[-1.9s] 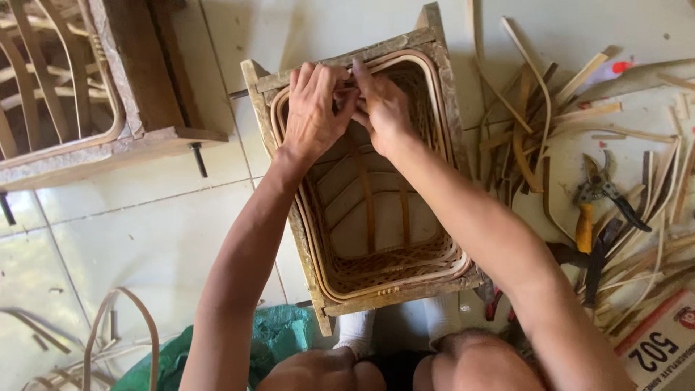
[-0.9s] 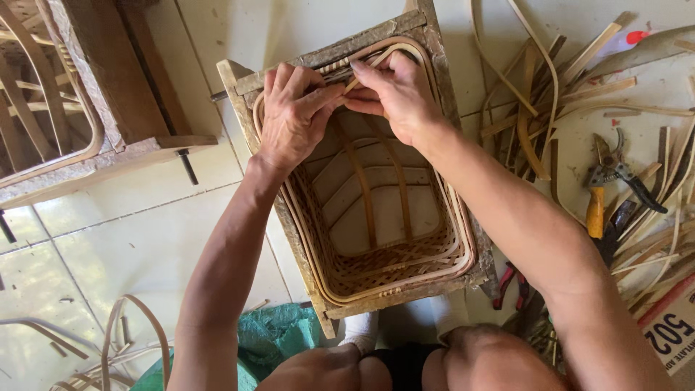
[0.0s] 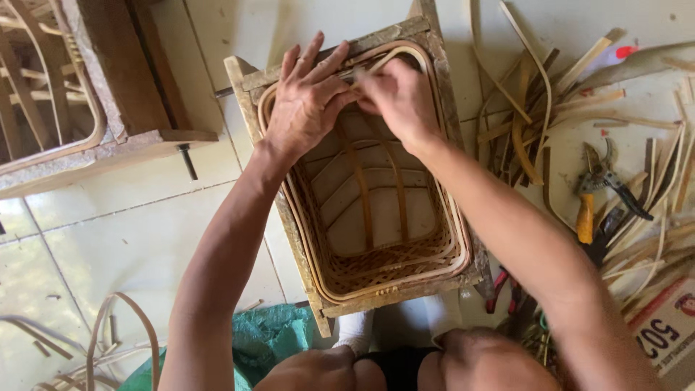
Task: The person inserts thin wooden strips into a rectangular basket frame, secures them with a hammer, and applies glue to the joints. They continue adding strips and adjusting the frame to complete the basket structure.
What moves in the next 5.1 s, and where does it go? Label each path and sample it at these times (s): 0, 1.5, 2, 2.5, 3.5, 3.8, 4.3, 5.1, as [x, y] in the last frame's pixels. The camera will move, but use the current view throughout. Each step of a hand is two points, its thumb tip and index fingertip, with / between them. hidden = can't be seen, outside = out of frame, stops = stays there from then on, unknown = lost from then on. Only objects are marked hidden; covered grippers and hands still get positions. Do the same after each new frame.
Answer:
woven basket in wooden frame: [362, 172] [358, 183] [365, 191] [368, 189] [364, 180] [357, 179] [363, 182] [360, 189]
dark hammer: [547, 282] [547, 282] [547, 282] [547, 282] [546, 299] [500, 276] [429, 288] [473, 275]
left hand: [356, 97]/[345, 92] [342, 104]/[333, 102] [335, 115]/[326, 105] [330, 117]/[328, 111] [341, 106]/[332, 105] [329, 109]/[323, 110] [333, 105]/[321, 108] [326, 109]/[319, 109]
right hand: [360, 79]/[364, 77] [472, 280]/[482, 265] [362, 321]/[364, 317] [462, 285]/[458, 276] [546, 310]/[543, 275] [482, 277]/[491, 257] [428, 296]/[419, 266] [466, 301]/[459, 273]

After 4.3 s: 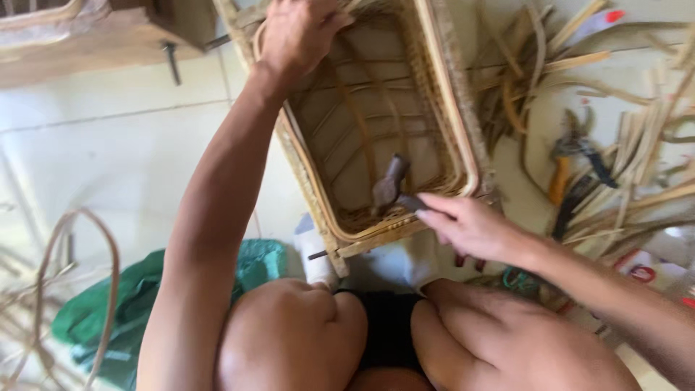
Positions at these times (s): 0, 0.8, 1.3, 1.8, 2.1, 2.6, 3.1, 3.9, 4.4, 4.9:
dark hammer: [426, 209] [471, 190] [460, 238] [515, 222] [505, 186] [516, 181] [529, 229] [518, 230] stops
left hand: [344, 16]/[331, 18] [338, 18]/[330, 18] [333, 21]/[328, 23] [328, 17]/[327, 16] [330, 19]/[323, 23] [326, 22]/[319, 20] [316, 28]/[309, 28] [308, 38]/[310, 31] [309, 39]/[312, 30] [320, 34]/[314, 31]
right hand: [425, 215]/[414, 192] [462, 216]/[456, 193] [452, 245]/[445, 219] [509, 223]/[511, 207] [502, 191]/[502, 175] [513, 190]/[509, 180] [527, 231]/[531, 226] [267, 77]/[265, 71] [242, 75]/[252, 54] [288, 142]/[291, 135]

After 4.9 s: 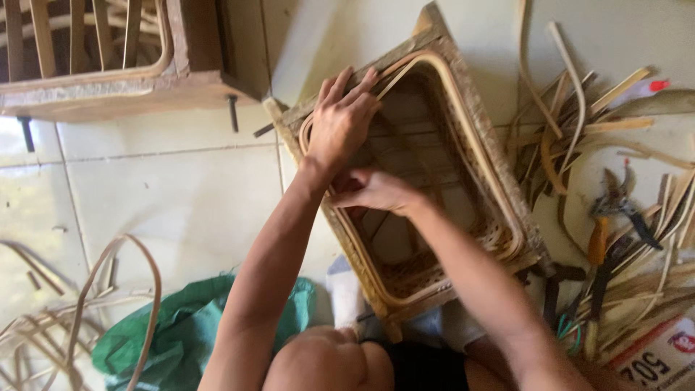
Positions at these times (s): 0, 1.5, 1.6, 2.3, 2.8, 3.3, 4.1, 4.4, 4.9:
woven basket in wooden frame: [410, 182] [415, 191] [418, 188] [411, 190] [412, 180] [399, 182] [393, 186] [395, 192] [403, 189]
thin bent wooden strip: [520, 67] [520, 67] [520, 67] [520, 67] [521, 27] [510, 68] [485, 161] [455, 161] [456, 166]
left hand: [375, 110]/[370, 108] [378, 106]/[373, 84] [379, 102]/[376, 83] [374, 104]/[373, 82] [371, 99]/[357, 73] [364, 98]/[365, 87] [358, 110]/[359, 90] [364, 108]/[361, 83] [363, 107]/[385, 87]
right hand: [334, 202]/[336, 193] [479, 141]/[452, 125] [476, 144]/[450, 128] [480, 118]/[456, 115] [510, 26]/[536, 12] unknown

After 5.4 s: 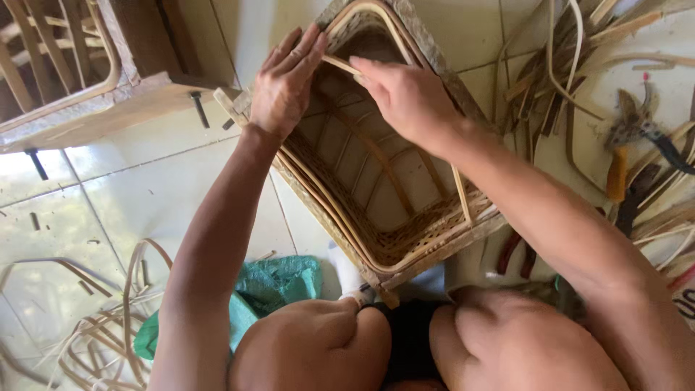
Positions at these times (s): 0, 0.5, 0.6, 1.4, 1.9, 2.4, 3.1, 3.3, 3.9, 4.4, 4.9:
woven basket in wooden frame: [367, 143] [376, 145] [381, 145] [352, 136] [378, 137] [393, 139] [385, 138] [378, 149] [371, 149] [392, 140] [394, 134]
dark hammer: [559, 272] [559, 272] [563, 259] [570, 226] [474, 218] [297, 205] [297, 173] [279, 139] [244, 137] [271, 190] [265, 230]
thin bent wooden strip: [426, 114] [354, 87] stops
left hand: [314, 61]/[328, 37] [318, 83]/[286, 49] [316, 87]/[281, 86] [270, 169]/[249, 177] [275, 177]/[254, 184] [278, 173]/[260, 175] [279, 168]/[257, 171] [274, 155]/[251, 157] [275, 170]/[249, 166] [287, 176]/[260, 165] [272, 141]/[260, 131]
right hand: [362, 88]/[356, 63] [464, 152]/[474, 119] [509, 242]/[507, 230] [552, 237]/[575, 233] [608, 150]/[577, 163] [310, 168]/[295, 194] [310, 151]/[305, 177] [296, 125]/[298, 130] [262, 129]/[277, 136] [283, 195]/[281, 172] [277, 237]/[267, 211]

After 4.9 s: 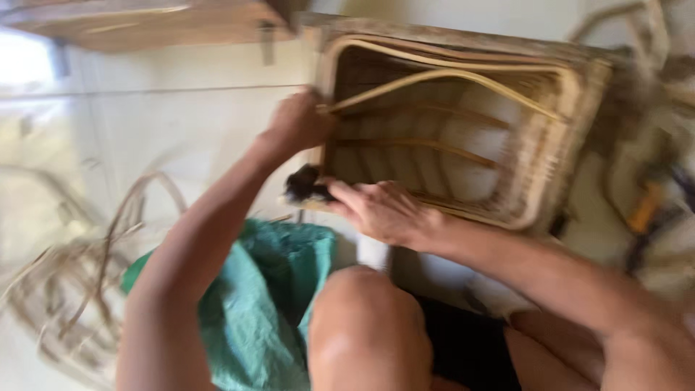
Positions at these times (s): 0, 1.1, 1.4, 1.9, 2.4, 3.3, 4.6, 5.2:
woven basket in wooden frame: [447, 130] [422, 125] [422, 125] [407, 123] [412, 131] [398, 133] [395, 121] [404, 119]
dark hammer: [342, 199] [612, 232] [611, 239] [604, 240] stops
red and black pliers: [539, 245] [539, 245] [539, 245] [541, 239] [619, 219] [497, 117] [525, 110] [564, 235]
left hand: [327, 116]/[313, 105] [400, 196]/[435, 164] [500, 72]/[513, 20] [510, 68]/[507, 30] [520, 67]/[530, 23] [506, 36]/[518, 19] [525, 69]/[510, 26] [512, 64]/[461, 41]
right hand: [338, 211]/[329, 183] [585, 240]/[593, 230] [576, 241]/[591, 236] [523, 251]/[556, 238] [602, 249]/[586, 229] [493, 127]/[481, 108] [519, 122]/[497, 112] [542, 252]/[552, 261]

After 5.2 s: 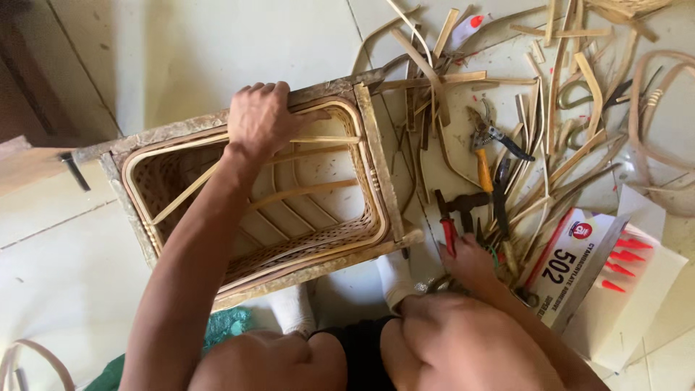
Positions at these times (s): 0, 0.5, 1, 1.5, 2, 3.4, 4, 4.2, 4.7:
woven basket in wooden frame: [258, 195] [258, 198] [271, 194] [274, 189] [278, 191] [263, 199] [273, 195] [278, 184] [279, 189]
red and black pliers: [447, 226] [434, 241] stops
thin bent pale wooden strip: [426, 46] [416, 40] [437, 12] [213, 141] [237, 184] [268, 179] stops
curved tan wooden strip: [435, 79] [435, 79] [435, 79] [435, 79] [435, 79] [435, 79] [466, 73] [438, 140] [365, 159]
left hand: [327, 119]/[280, 111] [323, 119]/[277, 106] [176, 244]/[118, 235] [181, 248]/[156, 241] [177, 248]/[140, 241] [176, 251]/[138, 245] [320, 285]/[310, 240] [333, 269]/[327, 234] [331, 269]/[326, 246]
right hand: [439, 247]/[453, 248] [409, 48]/[420, 31] [406, 15]/outside [188, 136]/[159, 119] [152, 207]/[127, 197] [246, 141]/[261, 134] [444, 21]/[439, 34] [420, 65]/[410, 59] [342, 121]/[336, 100]

